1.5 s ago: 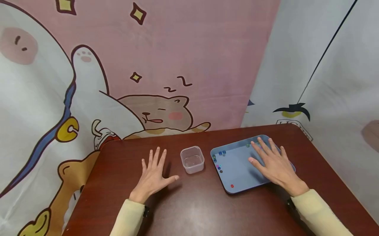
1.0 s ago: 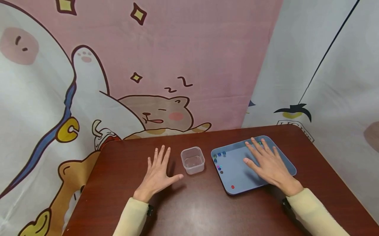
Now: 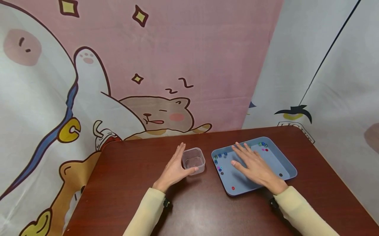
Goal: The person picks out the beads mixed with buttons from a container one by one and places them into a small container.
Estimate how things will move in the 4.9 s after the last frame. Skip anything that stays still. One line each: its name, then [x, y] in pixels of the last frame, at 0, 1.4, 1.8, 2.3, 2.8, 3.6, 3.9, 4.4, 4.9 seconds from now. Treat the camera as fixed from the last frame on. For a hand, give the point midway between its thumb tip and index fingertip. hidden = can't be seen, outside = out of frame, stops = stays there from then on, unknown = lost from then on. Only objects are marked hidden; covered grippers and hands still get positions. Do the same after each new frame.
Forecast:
blue glass bead: [216, 162] [216, 162] [216, 162] [216, 162] [216, 162] [217, 161] [218, 161] [216, 158] [210, 154]
right hand: [237, 155] [225, 160] [223, 164] [223, 163] [221, 164] [221, 164] [220, 162] [219, 158] [214, 155]

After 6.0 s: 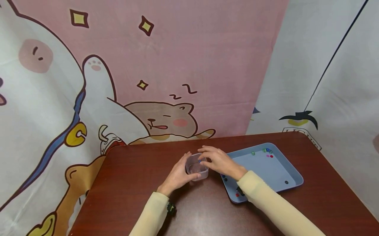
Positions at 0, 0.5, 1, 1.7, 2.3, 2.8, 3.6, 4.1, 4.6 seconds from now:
right hand: [204, 163] [204, 161] [218, 152] [228, 151] [227, 159] [224, 166] [225, 167] stops

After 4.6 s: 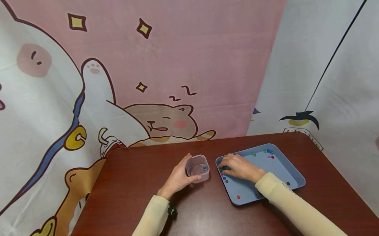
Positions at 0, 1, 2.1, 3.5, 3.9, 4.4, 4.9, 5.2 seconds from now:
green glass bead: hidden [220, 164] [208, 159] [199, 166] stops
right hand: [225, 172] [224, 166] [212, 160] [204, 168] [204, 167] [214, 162] [223, 162] [228, 162]

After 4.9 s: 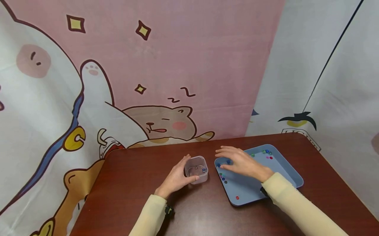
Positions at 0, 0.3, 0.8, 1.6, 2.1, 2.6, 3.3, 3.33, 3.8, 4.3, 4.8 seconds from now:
right hand: [222, 163] [227, 163] [227, 166] [224, 170] [224, 171] [224, 172] [225, 173] [225, 173] [225, 172] [224, 168] [221, 164]

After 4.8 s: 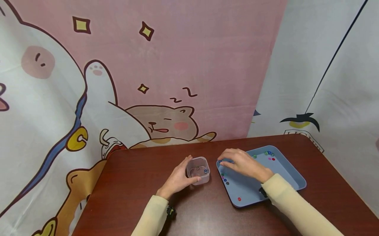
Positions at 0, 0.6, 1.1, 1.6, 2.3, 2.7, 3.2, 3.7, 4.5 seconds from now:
blue glass bead: [220, 162] [213, 160] [207, 161] [203, 163] [200, 167] [194, 169] stops
right hand: [223, 164] [217, 162] [210, 163] [206, 165] [204, 168] [204, 168] [214, 160] [225, 160] [235, 159]

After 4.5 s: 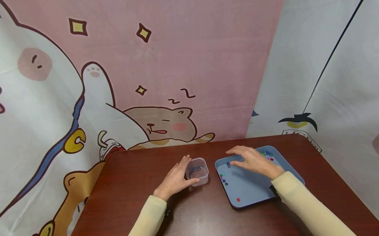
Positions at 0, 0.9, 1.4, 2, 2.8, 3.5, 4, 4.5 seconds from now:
blue glass bead: [228, 164] hidden hidden [229, 166] [226, 161] [222, 159] [215, 157] [205, 158]
right hand: [233, 159] [231, 168] [233, 169] [233, 168] [230, 162] [225, 161] [218, 159] [208, 159]

